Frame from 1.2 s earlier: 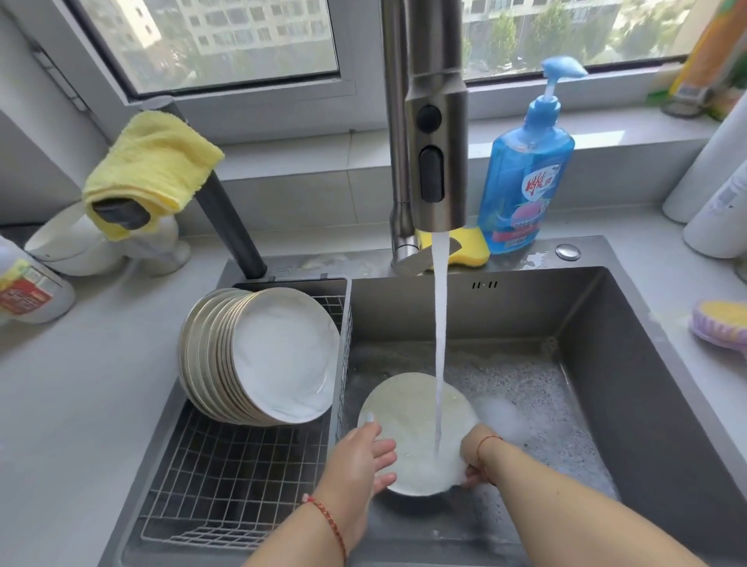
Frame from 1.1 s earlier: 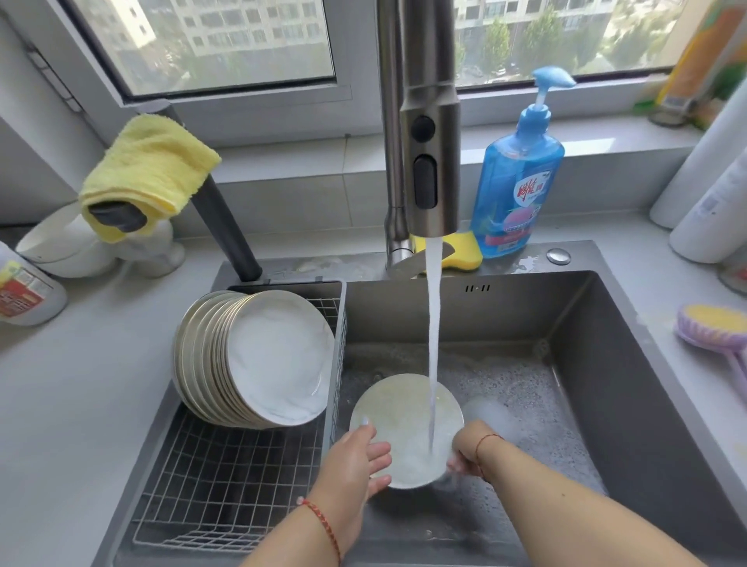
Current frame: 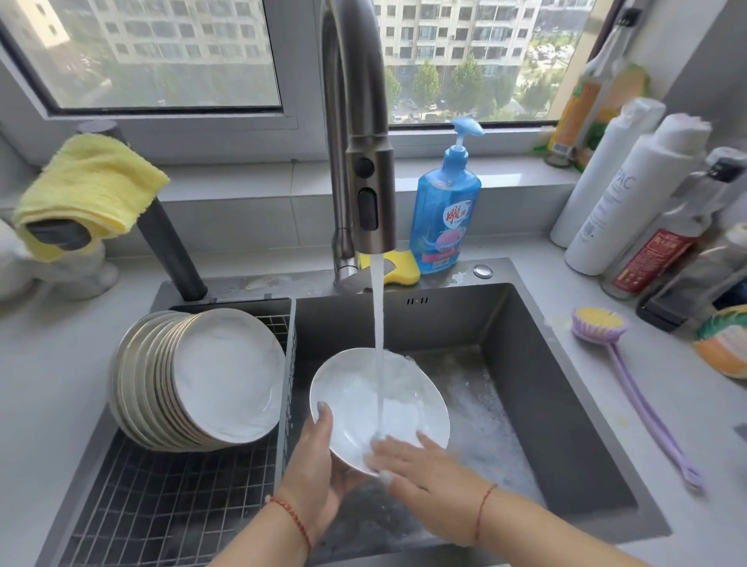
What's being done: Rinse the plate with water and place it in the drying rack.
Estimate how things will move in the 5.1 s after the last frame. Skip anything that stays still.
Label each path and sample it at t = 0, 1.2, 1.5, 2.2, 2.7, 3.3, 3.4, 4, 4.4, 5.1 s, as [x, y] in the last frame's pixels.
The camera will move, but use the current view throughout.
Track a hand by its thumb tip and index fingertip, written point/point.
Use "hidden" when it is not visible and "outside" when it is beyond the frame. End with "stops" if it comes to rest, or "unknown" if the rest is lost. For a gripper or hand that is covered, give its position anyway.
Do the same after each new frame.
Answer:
white gold-rimmed plate: [379, 409] [392, 424] [404, 452] [388, 403] [379, 425] [406, 440] [400, 452] [325, 443] [227, 357] [204, 361]
left hand: [325, 399]/[352, 405] [394, 388]/[384, 399] [357, 370]/[374, 397] [332, 381]/[349, 381] [329, 404]/[334, 407] [348, 403]/[345, 420] [336, 399]/[334, 417] [272, 378]/[297, 382] [160, 369]/[193, 354] [102, 366]/[150, 353]
right hand: [376, 463]/[364, 449] [402, 455]/[400, 455] [411, 464]/[404, 455] [441, 395]/[416, 382] [430, 408]/[406, 404] [420, 425]/[415, 416] [403, 443]/[397, 437] [332, 436]/[327, 444] [235, 364]/[225, 373] [189, 380]/[187, 404]

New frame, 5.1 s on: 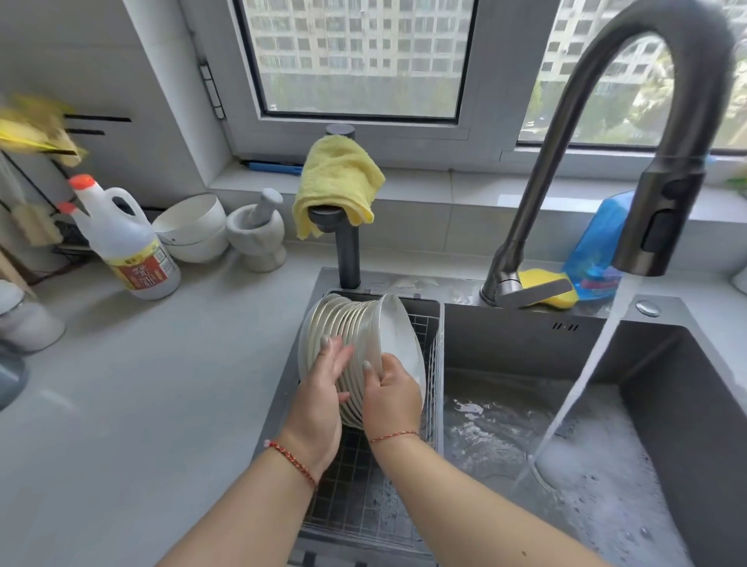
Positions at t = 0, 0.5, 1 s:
white gold-rimmed plate: [392, 347] [393, 355] [404, 359]
left hand: [325, 335]/[343, 330] [327, 337]/[345, 333] [465, 407]/[455, 409]
right hand: [371, 362]/[372, 383] [362, 358]/[360, 384] [501, 452]/[515, 456]

